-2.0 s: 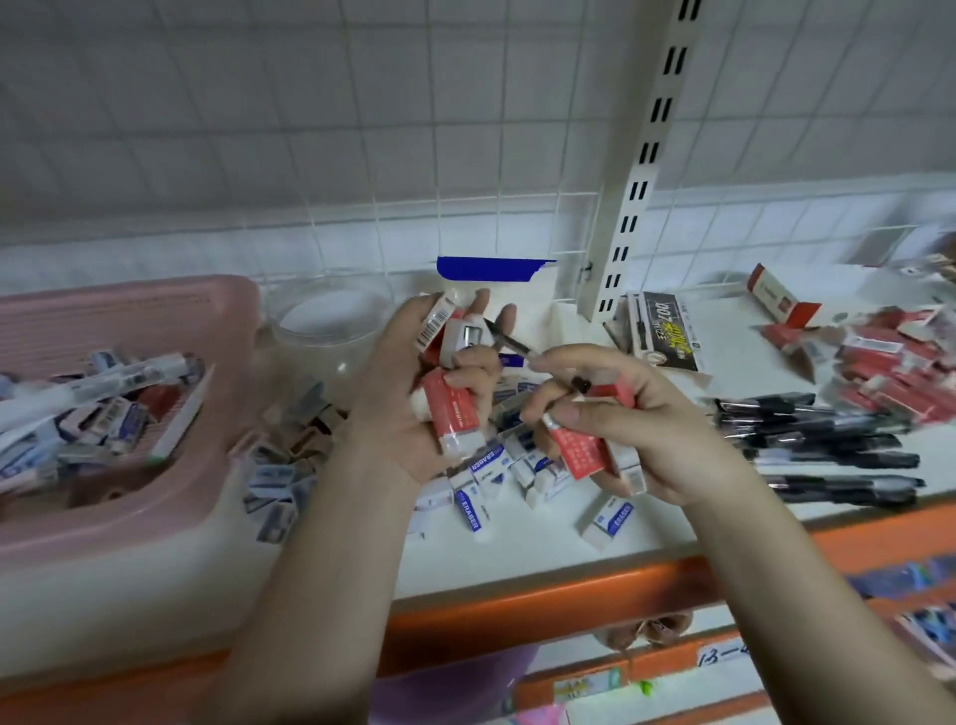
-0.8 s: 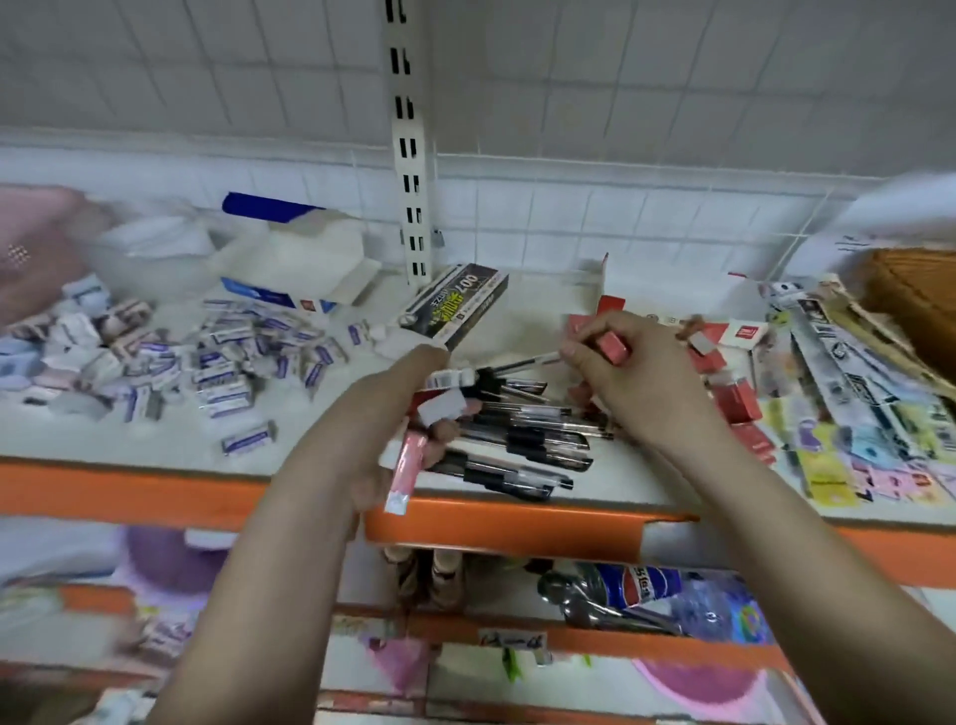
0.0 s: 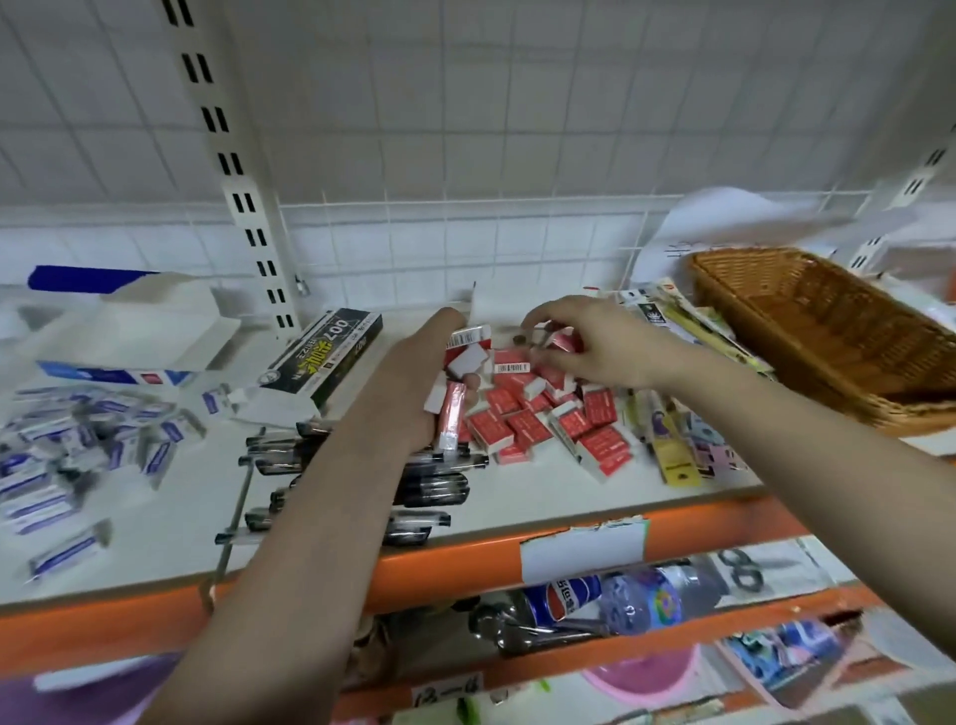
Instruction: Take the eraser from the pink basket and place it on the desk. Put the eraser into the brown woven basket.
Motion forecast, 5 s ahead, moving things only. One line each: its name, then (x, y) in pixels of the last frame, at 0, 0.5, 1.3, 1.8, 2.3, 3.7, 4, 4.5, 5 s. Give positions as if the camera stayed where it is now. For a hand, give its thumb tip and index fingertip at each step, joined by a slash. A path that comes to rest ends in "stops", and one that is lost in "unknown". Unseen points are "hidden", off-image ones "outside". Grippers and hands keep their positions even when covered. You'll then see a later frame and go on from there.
handful of red erasers and sharpeners: (459, 381) (457, 373) (457, 353) (482, 357) (455, 382) outside hidden hidden hidden
pale pencil sharpener: hidden hidden hidden hidden (523, 358) outside outside hidden hidden
left hand: (477, 320)/(482, 346) (467, 318)/(480, 334) (453, 328)/(460, 324) (474, 323)/(499, 334) (455, 365)/(479, 346) outside outside outside outside
right hand: (538, 348)/(524, 323) (597, 322)/(576, 306) (507, 350)/(497, 348) (505, 343)/(504, 297) (531, 361)/(521, 330) outside outside outside outside

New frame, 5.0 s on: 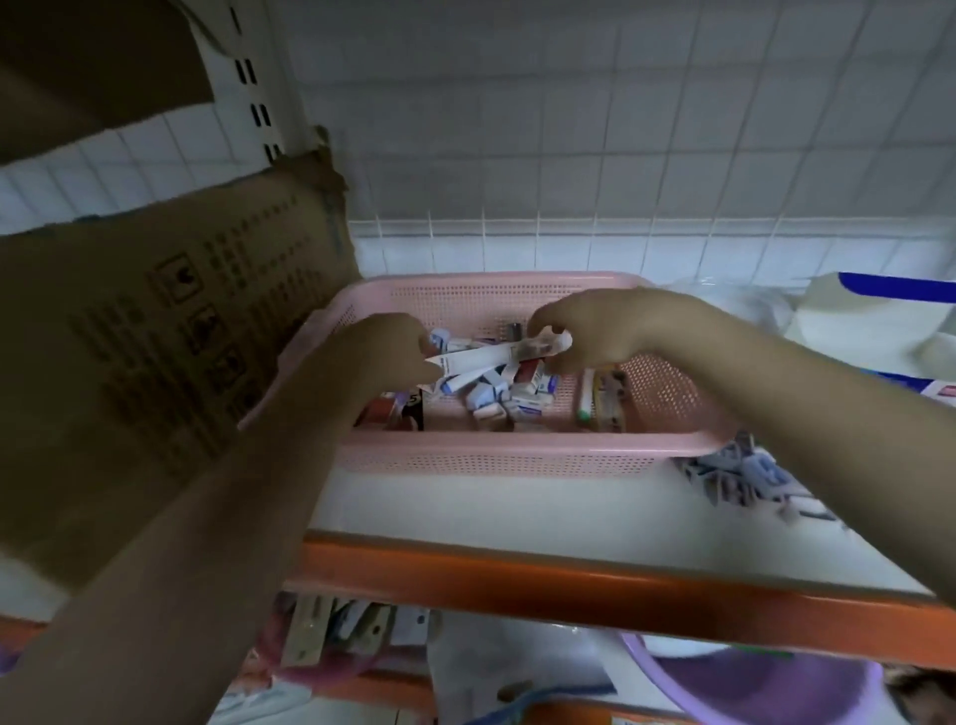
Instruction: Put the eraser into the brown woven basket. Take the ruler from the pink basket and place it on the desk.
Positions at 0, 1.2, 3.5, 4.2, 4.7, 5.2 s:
white markers and packaged pen bunch: (500, 354) (592, 383) (494, 400) (554, 326) (660, 253) outside
yellow pen refill packet: hidden hidden hidden (586, 356) (639, 307) outside
black and blue refill packets: hidden hidden hidden hidden (505, 295) (878, 357)
left hand: (440, 367)/(426, 352) (446, 383)/(400, 382) unknown
right hand: (537, 367)/(524, 330) (584, 379)/(566, 354) (503, 404)/(471, 362) (542, 363)/(542, 351) (596, 279)/(609, 279) outside

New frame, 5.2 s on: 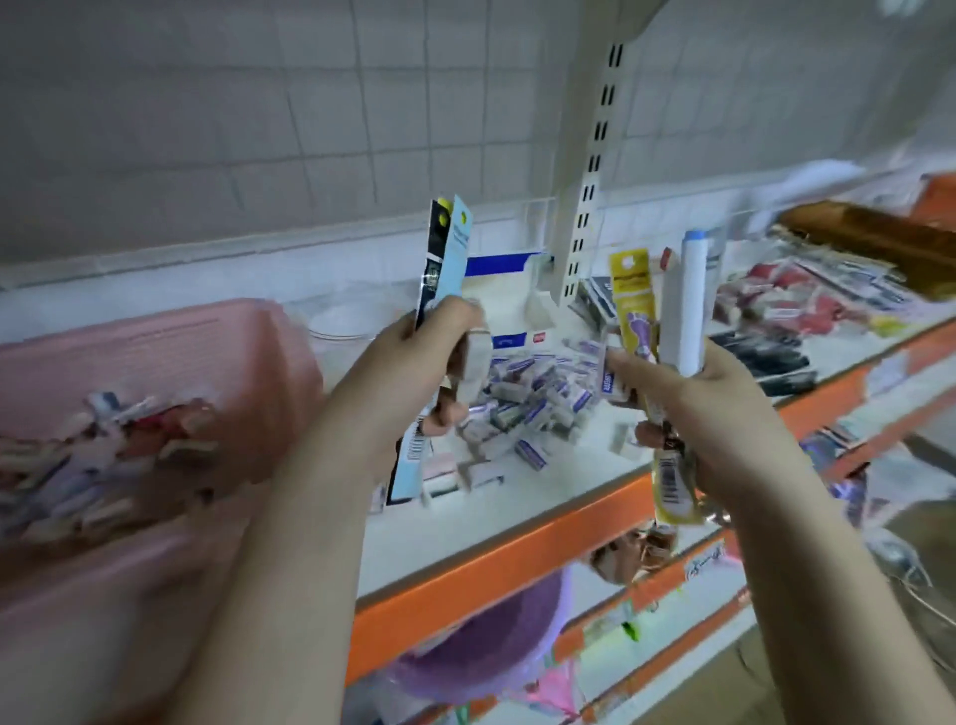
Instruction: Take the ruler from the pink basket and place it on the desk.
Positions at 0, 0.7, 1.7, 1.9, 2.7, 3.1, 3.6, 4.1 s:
white markers and packaged pen bunch: (687, 329) (593, 285) (454, 305) (406, 294) (839, 267) (868, 241) (923, 220) outside
yellow pen refill packet: (654, 386) (602, 334) (483, 369) (435, 358) (828, 316) (870, 277) (900, 221) (935, 198)
black and blue refill packets: (429, 344) (474, 364) (349, 368) (280, 454) (691, 275) (792, 260) (893, 251) (931, 222)
red eraser: hidden (511, 397) (410, 403) (366, 478) (727, 291) (812, 281) hidden hidden
left hand: (464, 325)/(476, 352) (516, 366)/(504, 397) (406, 362)/(384, 421) (333, 448)/(337, 506) (728, 291)/(717, 294) (807, 277)/(806, 275) (937, 262)/(919, 258) outside/(940, 247)
right hand: (605, 348)/(630, 364) (567, 310)/(580, 318) (432, 358)/(432, 373) (384, 354)/(375, 358) (784, 281)/(821, 297) (837, 259)/(867, 268) (896, 206)/(871, 218) outside

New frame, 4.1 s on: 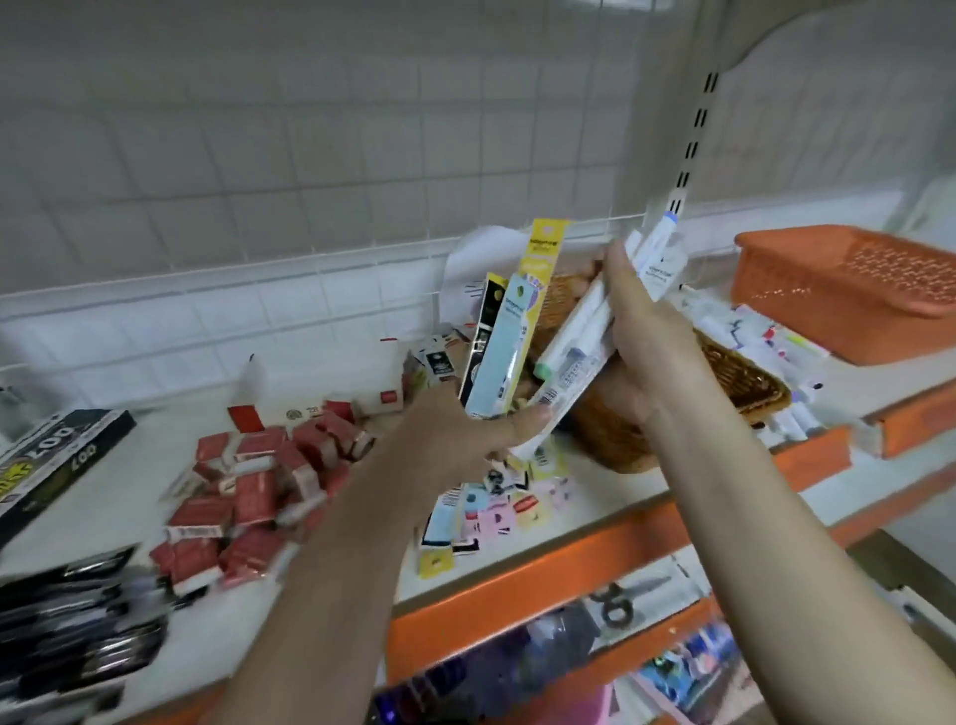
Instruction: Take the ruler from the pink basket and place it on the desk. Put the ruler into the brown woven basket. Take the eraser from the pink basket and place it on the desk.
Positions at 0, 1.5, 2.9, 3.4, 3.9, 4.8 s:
yellow pen refill packet: (526, 317) (516, 400) hidden hidden hidden hidden
black and blue refill packets: (493, 366) (461, 427) hidden hidden hidden hidden
left hand: (563, 406)/(531, 408) (448, 370)/(445, 387) unknown
right hand: (599, 243)/(569, 271) (491, 332)/(506, 336) unknown

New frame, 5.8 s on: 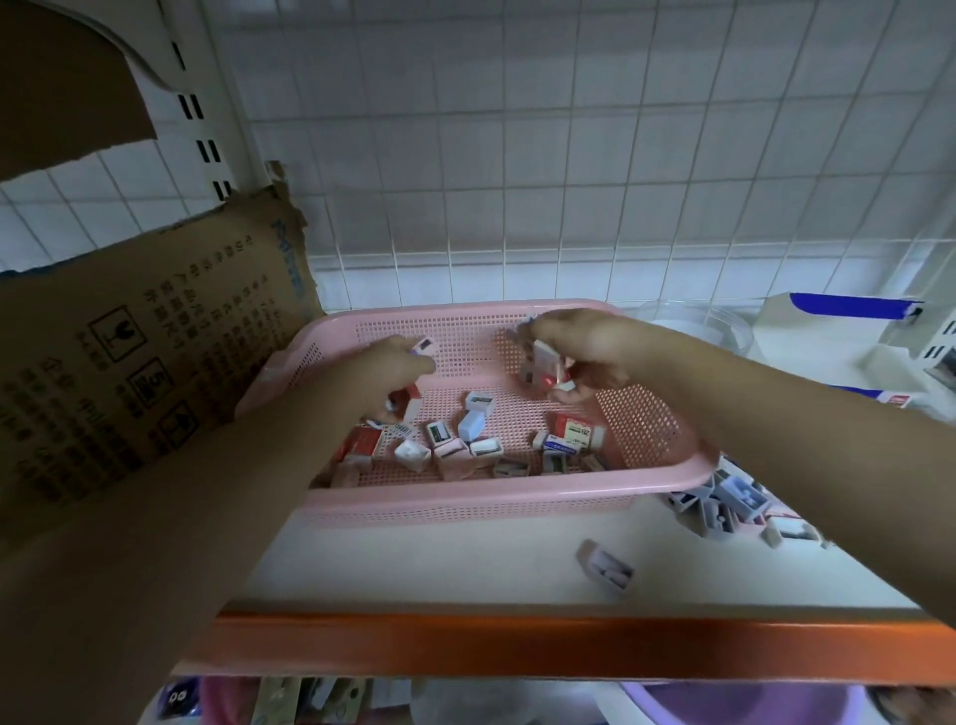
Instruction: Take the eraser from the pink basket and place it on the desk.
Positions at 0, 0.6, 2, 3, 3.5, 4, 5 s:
handful of sharpeners and erasers: (414, 377) (428, 336) (786, 508) (815, 454) (761, 442) (786, 435) hidden
handful of red erasers and small stationery: (545, 363) (530, 369) (774, 390) (852, 455) (889, 444) (844, 445) hidden
left hand: (436, 364)/(428, 352) (436, 282)/(445, 309) (762, 420)/(779, 436) (822, 423)/(816, 469) (785, 435)/(757, 382) (774, 393)/(793, 368) (802, 493)/(789, 472)
right hand: (519, 331)/(520, 346) (494, 328)/(505, 335) (784, 416)/(756, 408) (852, 489)/(826, 465) (891, 446)/(846, 433) (806, 452)/(774, 420) (884, 467)/(859, 454)

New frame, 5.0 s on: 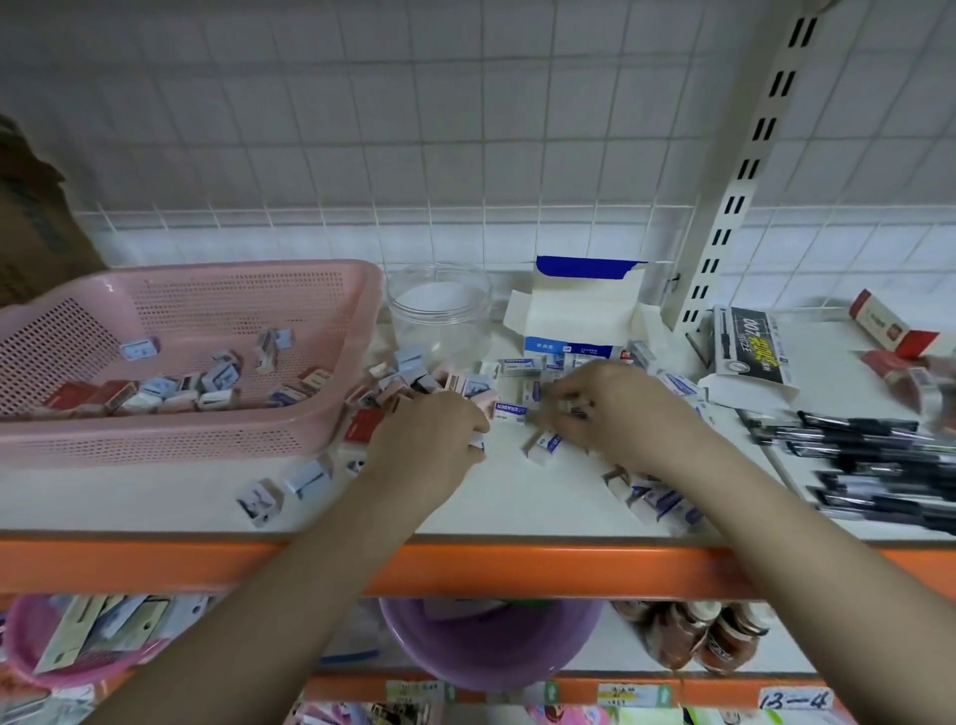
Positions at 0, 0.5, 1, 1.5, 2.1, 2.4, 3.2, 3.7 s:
handful of red erasers and small stationery: hidden hidden (665, 444) (739, 442) (729, 423) (771, 417) outside hidden
left hand: (481, 440)/(487, 422) (516, 377)/(509, 354) (518, 363)/(515, 368) (581, 365)/(577, 376) (682, 351)/(656, 337) (640, 365)/(633, 314) outside (861, 334)/(847, 328)
right hand: (536, 415)/(540, 405) (578, 397)/(576, 390) (618, 478)/(627, 446) (694, 459)/(688, 435) (710, 382)/(698, 388) (751, 397)/(752, 380) outside outside

